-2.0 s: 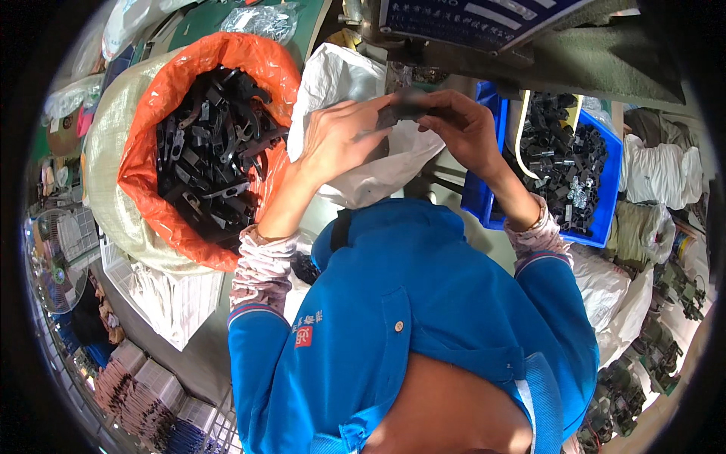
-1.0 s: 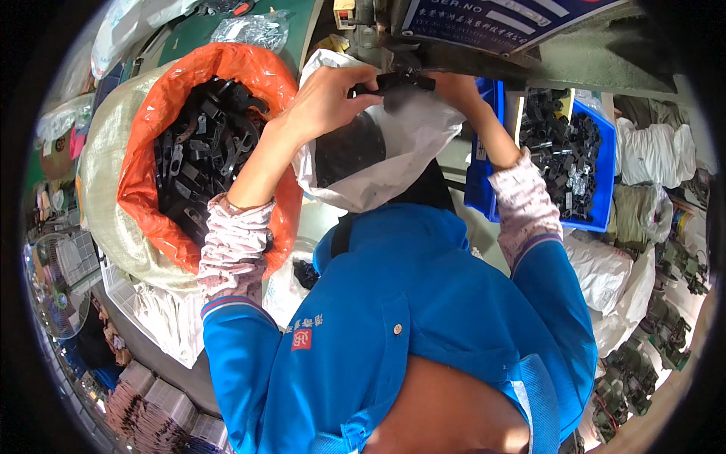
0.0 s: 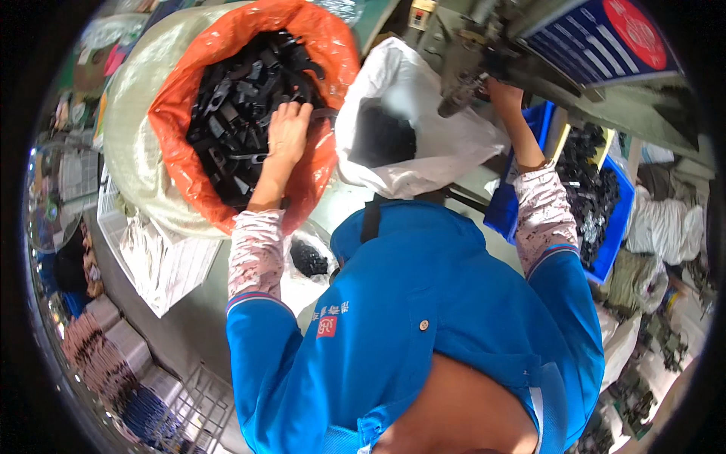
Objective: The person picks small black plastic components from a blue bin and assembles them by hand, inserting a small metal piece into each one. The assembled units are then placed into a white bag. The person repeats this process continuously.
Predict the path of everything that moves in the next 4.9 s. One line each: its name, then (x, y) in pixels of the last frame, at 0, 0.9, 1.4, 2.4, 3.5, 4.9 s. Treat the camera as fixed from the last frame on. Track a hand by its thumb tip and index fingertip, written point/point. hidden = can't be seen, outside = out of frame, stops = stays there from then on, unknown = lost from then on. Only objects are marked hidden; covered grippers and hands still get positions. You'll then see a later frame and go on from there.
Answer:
curved black plastic lever: hidden (360, 130) (509, 231) (544, 228) (536, 206) (463, 187)
small black plastic clip: hidden hidden hidden hidden (564, 217) (495, 186)
left hand: (302, 120)/(307, 110) (368, 144)/(366, 119) (494, 244)/(511, 218) (546, 243)/(549, 227) (547, 221)/(549, 205) (483, 192)/(482, 187)
right hand: (487, 74)/(487, 62) (459, 111)/(463, 97) (507, 236)/(517, 223) (593, 229)/(593, 224) (565, 215)/(566, 209) (510, 195)/(502, 182)

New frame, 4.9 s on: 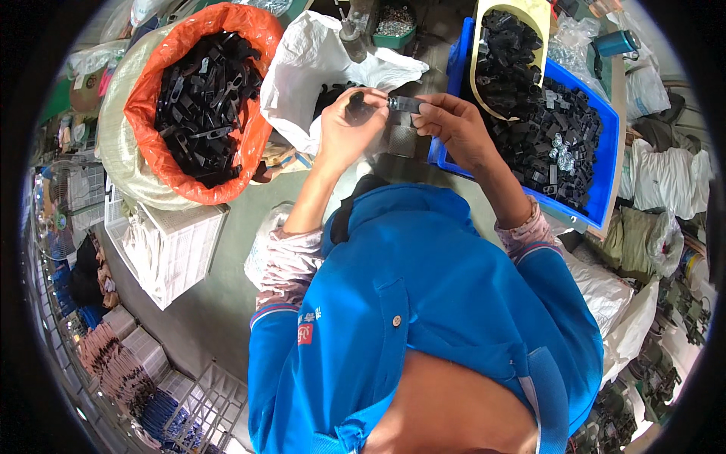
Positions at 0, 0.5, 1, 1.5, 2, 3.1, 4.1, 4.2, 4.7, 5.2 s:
curved black plastic lever: (361, 109) (360, 101) (381, 127) (396, 132) (399, 130) (376, 107) (373, 61) (366, 59) (355, 47) (351, 23)
small black plastic clip: (405, 104) (408, 101) (422, 90) (415, 109) (413, 115) hidden hidden hidden hidden hidden
left hand: (385, 110)/(384, 106) (386, 105)/(384, 102) (384, 118)/(393, 108) (398, 134)/(405, 117) (401, 135)/(405, 124) (383, 118)/(369, 120) (362, 84)/(347, 83) (356, 83)/(350, 70) (338, 70)/(324, 67) (336, 36)/(332, 25)
right hand: (423, 109)/(415, 101) (425, 103)/(416, 91) (442, 87)/(433, 80) (430, 101)/(424, 96) (424, 110)/(424, 105) (524, 97)/(520, 86) (413, 54)/(400, 48) (399, 55)/(392, 49) (374, 53)/(367, 38) (372, 36)/(372, 21)

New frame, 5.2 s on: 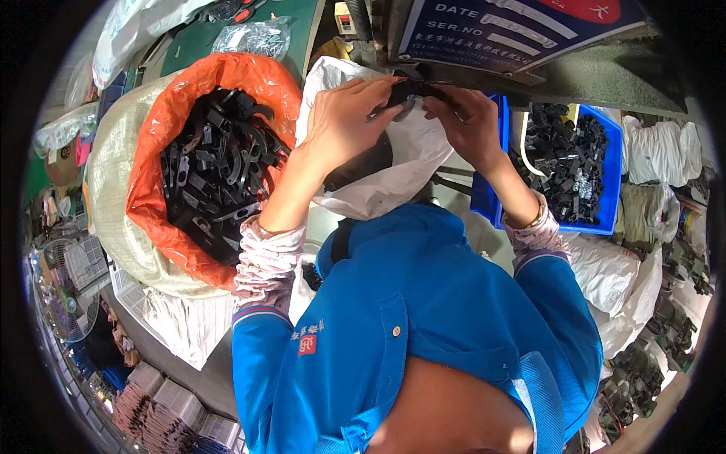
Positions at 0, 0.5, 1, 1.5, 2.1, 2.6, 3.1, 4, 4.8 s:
curved black plastic lever: hidden hidden hidden hidden hidden (231, 129) (361, 183) (503, 209) (470, 196)
left hand: (394, 111)/(386, 95) (388, 113)/(377, 104) (383, 113)/(376, 100) (381, 113)/(377, 100) (278, 120)/(259, 111) (233, 149)/(223, 137) (374, 201)/(368, 167) (517, 199)/(514, 194) (491, 196)/(490, 183)
right hand: (429, 105)/(425, 86) (423, 98)/(419, 81) (430, 87)/(420, 77) (418, 77)/(414, 64) (441, 65)/(438, 57) (417, 83)/(410, 77) (435, 160)/(434, 154) (532, 214)/(535, 204) (537, 180)/(537, 176)

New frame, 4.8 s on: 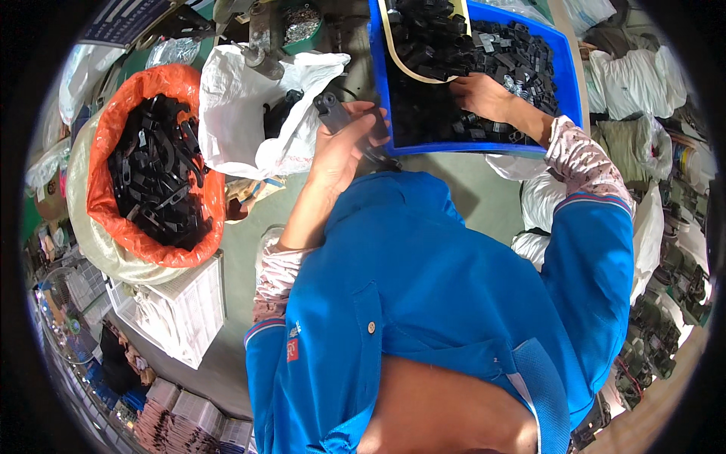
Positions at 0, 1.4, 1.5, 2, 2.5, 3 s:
curved black plastic lever: (346, 125) (338, 134) (334, 131) (327, 115) (311, 128) (273, 135)
small metal spring: hidden hidden hidden (416, 97) (336, 115) (298, 111)
left hand: (370, 119)/(369, 107) (361, 126)/(360, 113) (359, 125)/(358, 113) (363, 123)/(358, 102) (344, 129)/(329, 117) (305, 119)/(290, 109)
right hand: (465, 106)/(465, 101) (466, 108)/(466, 101) (465, 110)/(463, 101) (422, 100)/(416, 90) (350, 110)/(338, 104) (320, 108)/(313, 97)

